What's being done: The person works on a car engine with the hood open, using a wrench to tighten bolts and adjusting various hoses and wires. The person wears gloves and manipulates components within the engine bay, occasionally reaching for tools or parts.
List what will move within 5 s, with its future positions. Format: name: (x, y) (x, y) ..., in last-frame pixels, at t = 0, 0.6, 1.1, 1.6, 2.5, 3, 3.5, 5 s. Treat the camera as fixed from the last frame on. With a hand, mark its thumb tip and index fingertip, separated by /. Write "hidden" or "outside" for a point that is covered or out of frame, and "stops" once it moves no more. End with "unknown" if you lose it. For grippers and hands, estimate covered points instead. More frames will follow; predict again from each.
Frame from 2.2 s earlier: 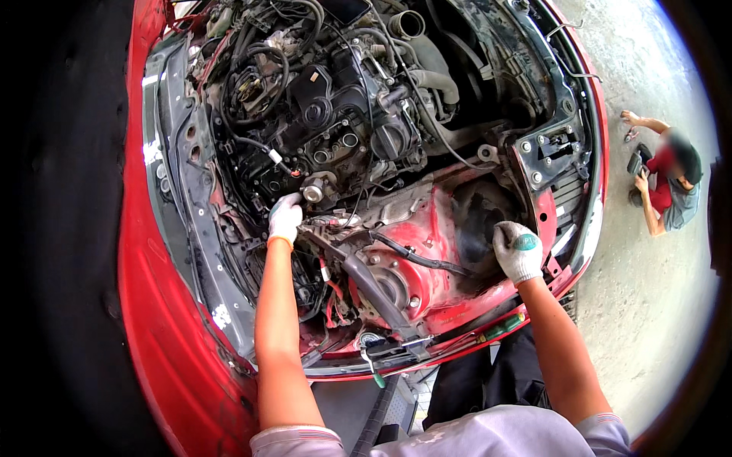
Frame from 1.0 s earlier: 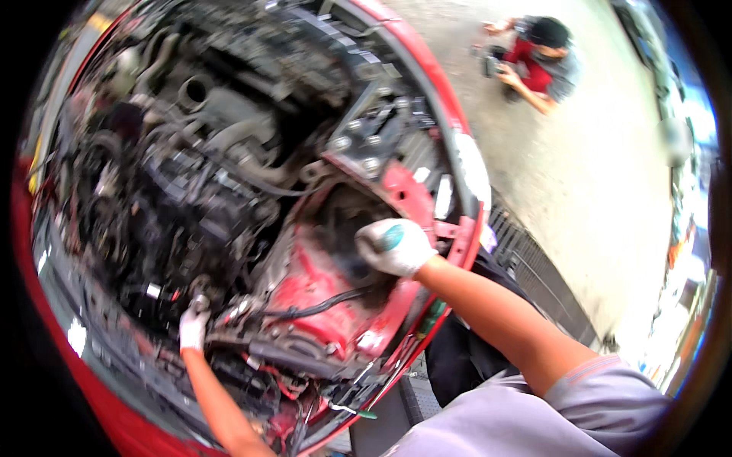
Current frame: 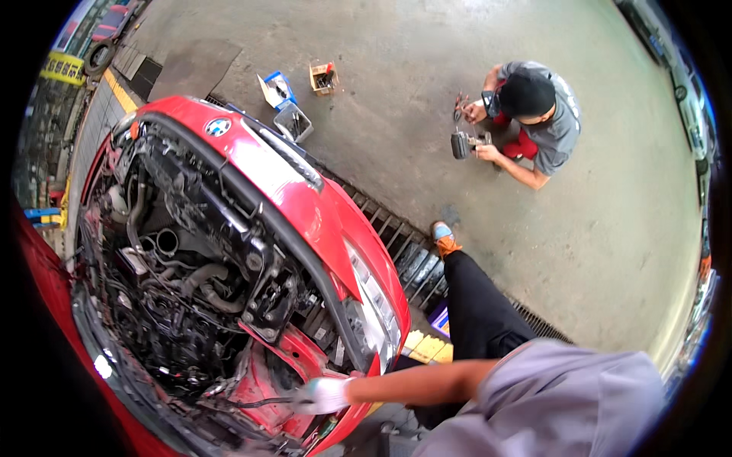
left hand: (230, 448)/(235, 432) (390, 410)/(405, 417) (376, 291)/(381, 295) (268, 67)/(278, 73) (240, 103)/(255, 109) (319, 48)/(321, 35) (210, 67)/(215, 73) (337, 92)/(339, 101)
right hand: (303, 404)/(304, 401) (509, 206)/(504, 214) (552, 206)/(548, 209) (519, 101)/(521, 118) outside outside outside unknown

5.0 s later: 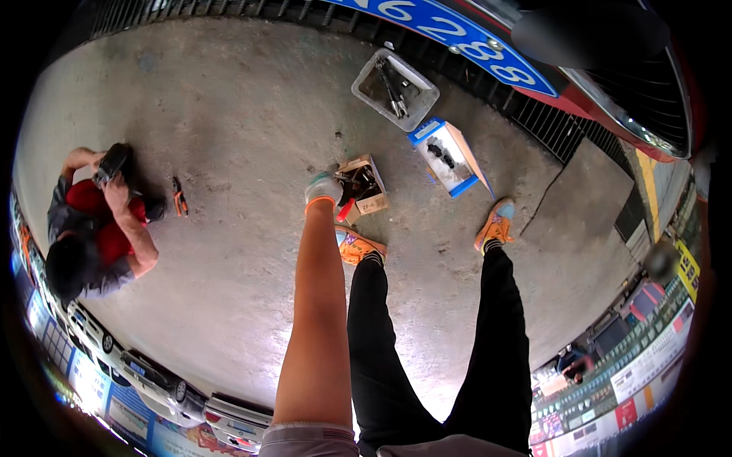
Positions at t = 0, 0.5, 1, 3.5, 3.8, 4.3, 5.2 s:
small silver ratchet wrench: (339, 178) (336, 181) (314, 188) hidden hidden hidden hidden
left hand: (336, 180)/(334, 164) (335, 190)/(329, 186) (328, 188)/(328, 187) unknown

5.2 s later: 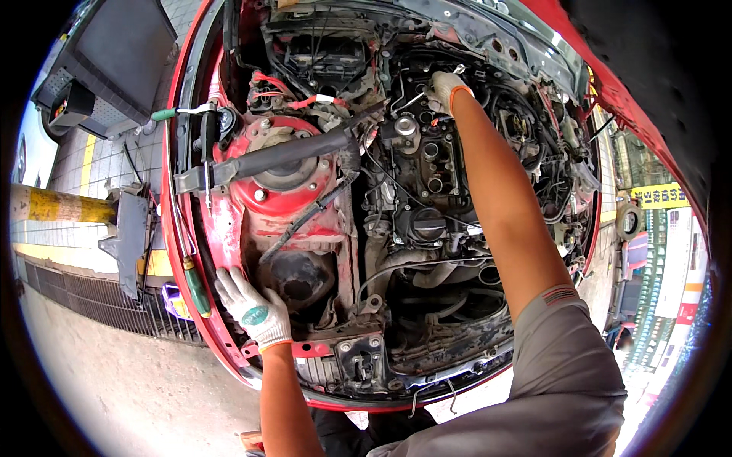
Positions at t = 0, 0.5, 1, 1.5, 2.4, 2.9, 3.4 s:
small silver ratchet wrench: (455, 72) (389, 105) (463, 72) (462, 72) (450, 68) (468, 72) (416, 73)
left hand: (260, 291)/(231, 268) (263, 291)/(233, 268) (263, 291)/(233, 267) (263, 291)/(232, 268) (213, 223)/(200, 207) (222, 226)/(209, 205) (225, 225)/(210, 204)
right hand: (434, 79)/(430, 82) (380, 104)/(399, 104) (443, 74)/(437, 81) (441, 79)/(440, 81) (426, 81)/(430, 80) (447, 77)/(446, 83) (409, 84)/(416, 85)

